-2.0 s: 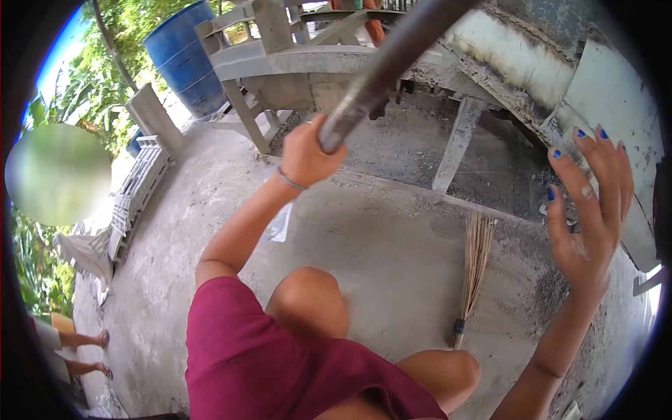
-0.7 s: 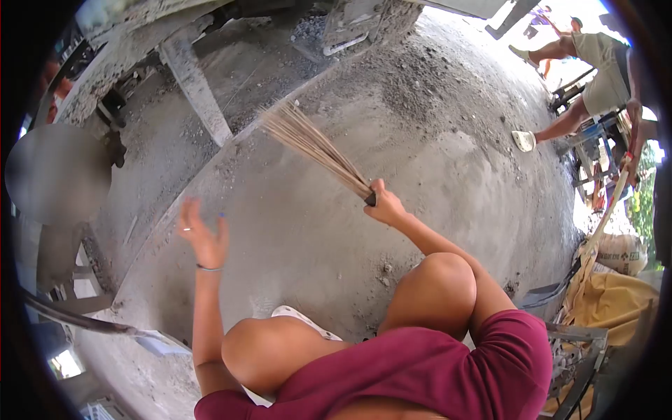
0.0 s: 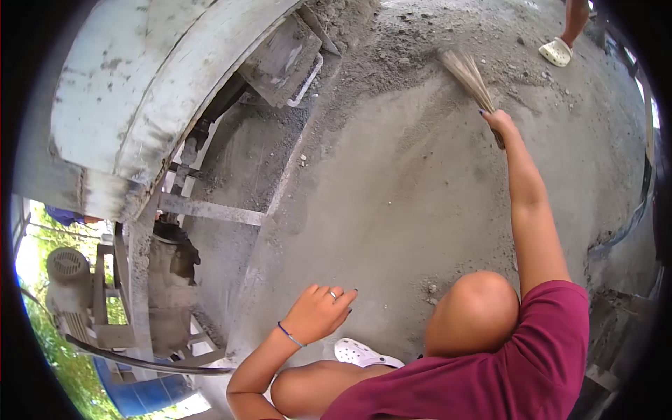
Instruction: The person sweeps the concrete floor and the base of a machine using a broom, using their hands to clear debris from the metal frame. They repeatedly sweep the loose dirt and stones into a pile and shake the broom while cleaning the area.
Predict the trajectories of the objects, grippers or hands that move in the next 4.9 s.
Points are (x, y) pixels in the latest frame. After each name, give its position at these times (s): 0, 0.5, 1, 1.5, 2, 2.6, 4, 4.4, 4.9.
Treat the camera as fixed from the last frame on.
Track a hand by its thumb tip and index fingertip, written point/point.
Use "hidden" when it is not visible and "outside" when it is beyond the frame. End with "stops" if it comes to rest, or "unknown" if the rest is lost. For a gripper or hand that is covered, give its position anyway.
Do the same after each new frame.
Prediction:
stick broom: (478, 92) (393, 124) (381, 117) (404, 87) (327, 107) (318, 109) (432, 73) (425, 51) (443, 37)
left hand: (345, 310)/(353, 296) (399, 223)/(398, 210) (384, 131)/(398, 125) (422, 93)/(413, 95) (368, 101)/(360, 112) (339, 106)/(321, 121) (453, 92)/(430, 90) (437, 72)/(415, 69) (447, 53)/(428, 49)
right hand: (482, 116)/(496, 116) (424, 157)/(413, 138) (400, 139)/(396, 121) (422, 99)/(422, 93) (375, 104)/(371, 99) (344, 110)/(338, 109) (458, 95)/(452, 94) (443, 77)/(437, 73) (450, 56)/(447, 58)

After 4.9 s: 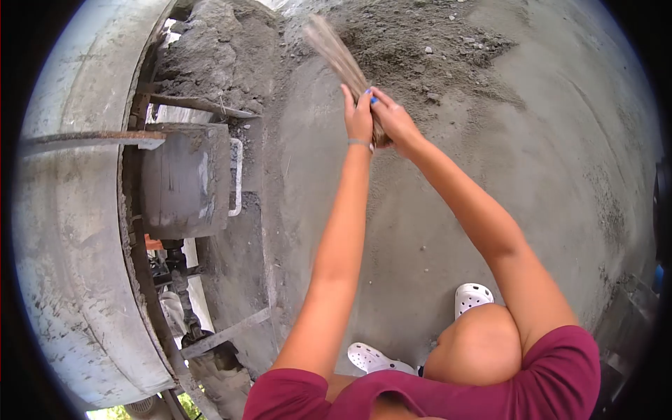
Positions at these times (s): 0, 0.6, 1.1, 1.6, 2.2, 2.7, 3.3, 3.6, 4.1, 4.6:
stick broom: (350, 73) (429, 261) (459, 66) (452, 189) (406, 196) (369, 89) (449, 180) (627, 284) (543, 142) outside
left hand: (367, 92)/(342, 86) (479, 287)/(486, 262) (454, 275)/(460, 255) (448, 281)/(456, 264) (451, 285)/(460, 278) (428, 296)/(430, 297) (398, 283)/(392, 274) (422, 312)/(417, 310) (414, 344)/(413, 338) (428, 245)/(432, 219)
right hand: (372, 99)/(372, 93) (499, 274)/(508, 253) (516, 92)/(526, 81) (515, 205)/(523, 189) (457, 256)/(467, 237) (401, 114)/(417, 105) (495, 252)/(511, 232) (584, 305)/(594, 309) (515, 191)/(523, 192) (487, 413)/(490, 416)

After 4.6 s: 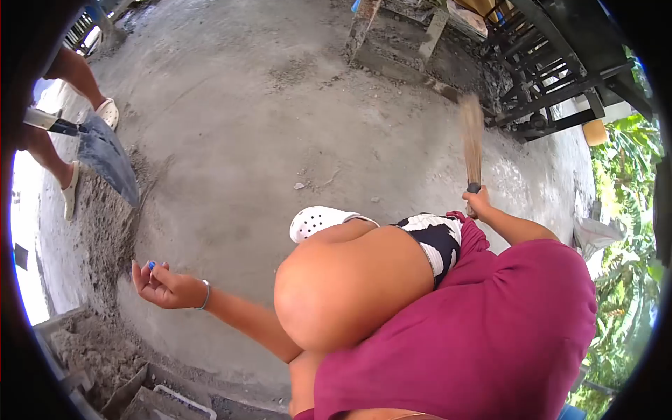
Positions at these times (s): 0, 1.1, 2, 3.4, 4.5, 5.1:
stick broom: (474, 155) (362, 153) (496, 109) (455, 95) hidden (448, 85)
left hand: (150, 270)/(136, 264) (145, 321)/(139, 322) (284, 142)/(273, 130) (421, 109)/(420, 94) (432, 95)/(426, 88) (442, 93)/(433, 92)
right hand: (462, 193)/(468, 188) (354, 187)/(359, 185) (495, 135)/(499, 131) (463, 77)/(464, 81) (450, 75)/(450, 76) (441, 86)/(435, 88)

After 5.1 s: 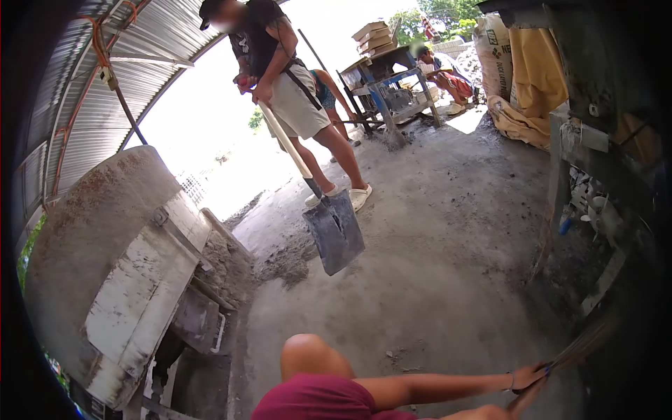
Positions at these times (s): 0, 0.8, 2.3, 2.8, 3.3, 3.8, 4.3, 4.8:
stick broom: (562, 362) (594, 390) (588, 339) (596, 358) (620, 350) (627, 333) (619, 314) (616, 324)
left hand: (545, 369)/(548, 362) (585, 390)/(586, 401) (582, 346)/(590, 335) (584, 371)/(601, 357) (607, 373)/(609, 359) (606, 351)/(604, 339) (594, 353)/(593, 343) (587, 348)/(585, 341)
right hand: (546, 362)/(547, 360) (559, 409)/(588, 394) (562, 363)/(579, 345) (578, 388)/(588, 378) (610, 364)/(613, 363) (619, 349)/(624, 344) (611, 335)/(622, 325) (609, 343)/(625, 325)

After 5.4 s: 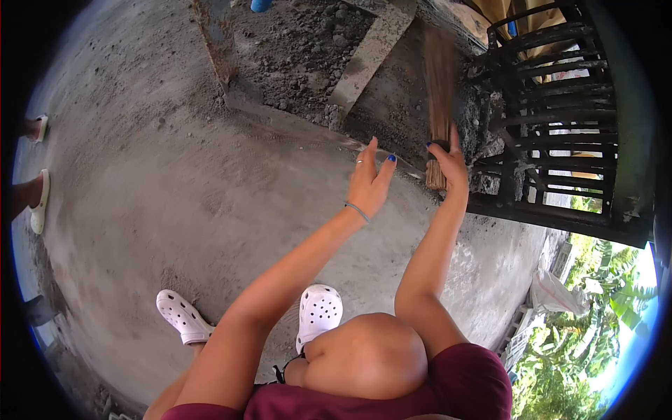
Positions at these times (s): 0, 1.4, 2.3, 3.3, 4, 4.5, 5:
stick broom: (440, 110) (384, 68) (371, 55) (419, 90) (360, 75) (424, 108) (443, 182)
left hand: (391, 160)/(371, 142) (345, 163)/(335, 149) (349, 178)/(343, 167) (361, 192)/(356, 180) (356, 191)/(352, 180) (355, 198)/(352, 187) (400, 224)/(389, 206)
right hand: (427, 144)/(446, 122) (396, 103)/(400, 72) (392, 84)/(390, 56) (424, 132)/(436, 100) (378, 113)/(377, 84) (415, 152)/(436, 123) (435, 220)/(457, 192)

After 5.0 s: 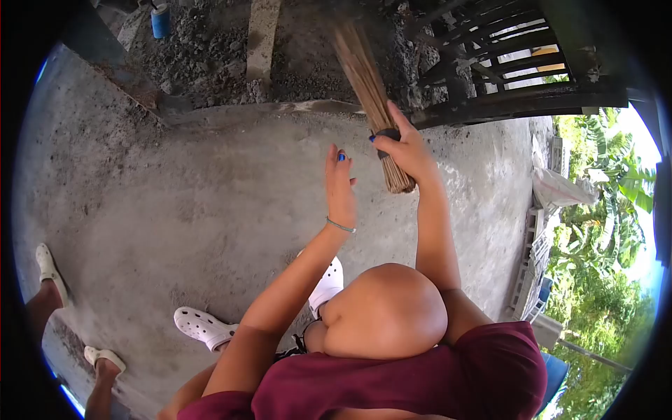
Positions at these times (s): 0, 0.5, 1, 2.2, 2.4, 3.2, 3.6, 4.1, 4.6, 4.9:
stick broom: (373, 103) (396, 113) (390, 144) (309, 108) (325, 77) (206, 150) (225, 152) (191, 108) (176, 97) (163, 98)
left hand: (341, 156)/(332, 146) (335, 168)/(334, 163) (355, 180)/(363, 179) (298, 168)/(304, 166) (306, 163)/(313, 151) (265, 267)/(269, 248) (254, 251)/(260, 233) (166, 180)/(190, 171) (138, 147)/(150, 148) (146, 133)/(156, 130)
right hand: (378, 141)/(394, 107) (384, 141)/(402, 115) (383, 167)/(398, 145) (317, 132)/(317, 95) (308, 146)/(338, 106) (244, 251)/(247, 207) (234, 227)/(246, 189) (175, 154)/(191, 108) (147, 125)/(158, 130) (147, 108)/(154, 123)

